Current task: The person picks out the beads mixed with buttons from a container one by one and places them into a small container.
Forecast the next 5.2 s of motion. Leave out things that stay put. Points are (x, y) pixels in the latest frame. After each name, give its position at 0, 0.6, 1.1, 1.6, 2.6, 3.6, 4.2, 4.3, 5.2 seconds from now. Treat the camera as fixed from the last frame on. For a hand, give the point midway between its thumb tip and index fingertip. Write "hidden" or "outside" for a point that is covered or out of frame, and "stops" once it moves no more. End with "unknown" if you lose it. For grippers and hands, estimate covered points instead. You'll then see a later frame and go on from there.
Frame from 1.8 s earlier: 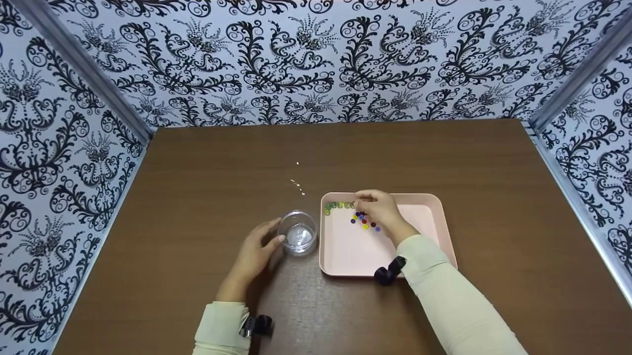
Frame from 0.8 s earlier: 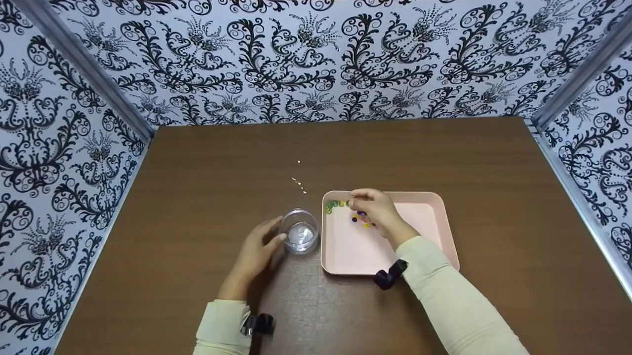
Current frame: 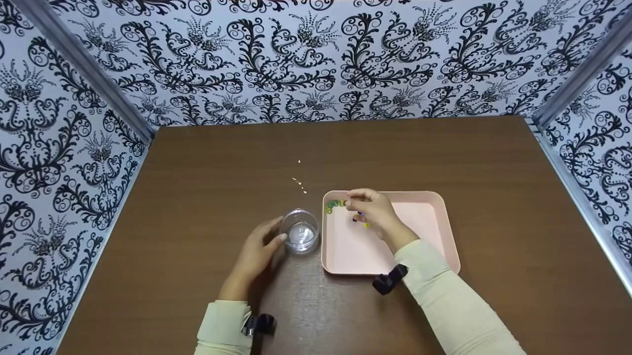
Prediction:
small clear glass bead: (347, 202) (341, 203) (337, 204) (331, 206) (318, 211) (308, 215) (304, 217) (303, 217) (299, 221)
right hand: (349, 202) (344, 205) (339, 206) (332, 207) (317, 213) (309, 216) (305, 218) (304, 219) (301, 223)

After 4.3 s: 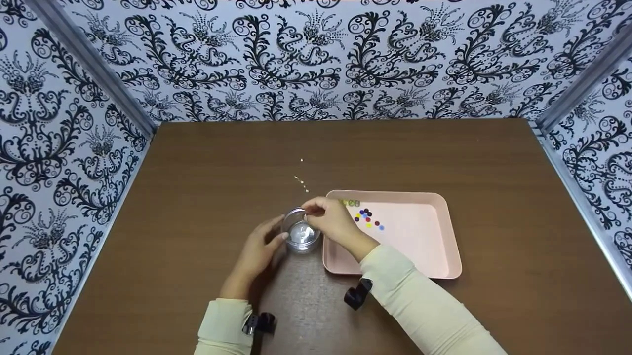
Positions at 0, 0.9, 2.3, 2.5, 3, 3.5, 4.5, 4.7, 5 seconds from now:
small clear glass bead: (305, 216) (301, 219) (302, 229) stops
right hand: (306, 218) (303, 221) (296, 224) (296, 223) (301, 219) (309, 213) (322, 202) (325, 201) (329, 199)

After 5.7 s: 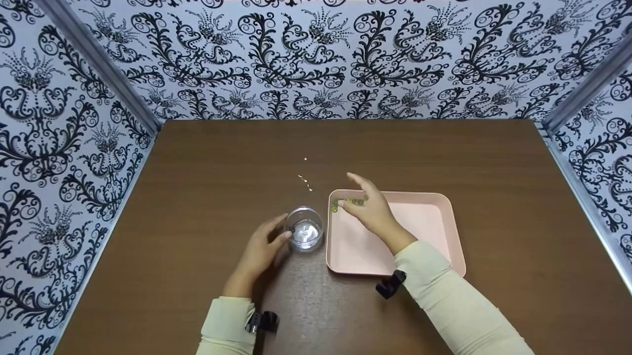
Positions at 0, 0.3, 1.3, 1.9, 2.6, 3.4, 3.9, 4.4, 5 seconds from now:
right hand: (345, 190) (347, 189) (356, 187) (361, 185) (364, 187) (364, 194) (362, 197) (362, 200) (361, 203)

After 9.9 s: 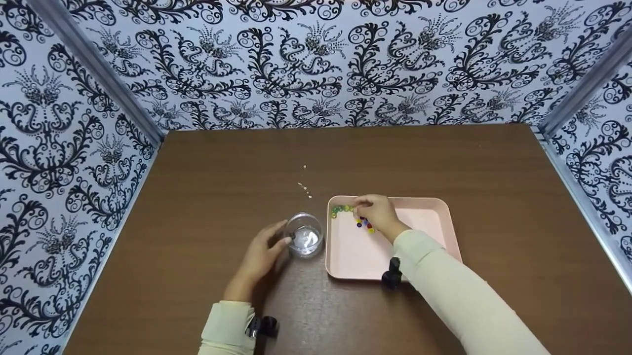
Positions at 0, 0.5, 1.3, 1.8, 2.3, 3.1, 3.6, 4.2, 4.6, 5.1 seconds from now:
small green glass bead: (355, 209) (355, 208) (350, 207) (348, 209) (344, 210) (337, 213) (332, 215) (322, 218) (317, 220) (313, 221)
right hand: (358, 210) (357, 211) (350, 211) (349, 212) (345, 213) (337, 215) (332, 217) (322, 221) (317, 223) (313, 223)

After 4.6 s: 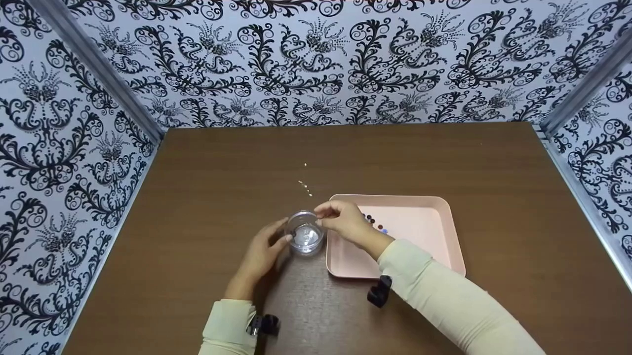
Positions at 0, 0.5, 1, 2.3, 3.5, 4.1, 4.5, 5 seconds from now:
small green glass bead: (318, 219) (313, 220) (311, 220) (307, 223) (303, 227) stops
right hand: (318, 221) (314, 221) (312, 219) (307, 223) (311, 214) (320, 211) (327, 207) (334, 206)

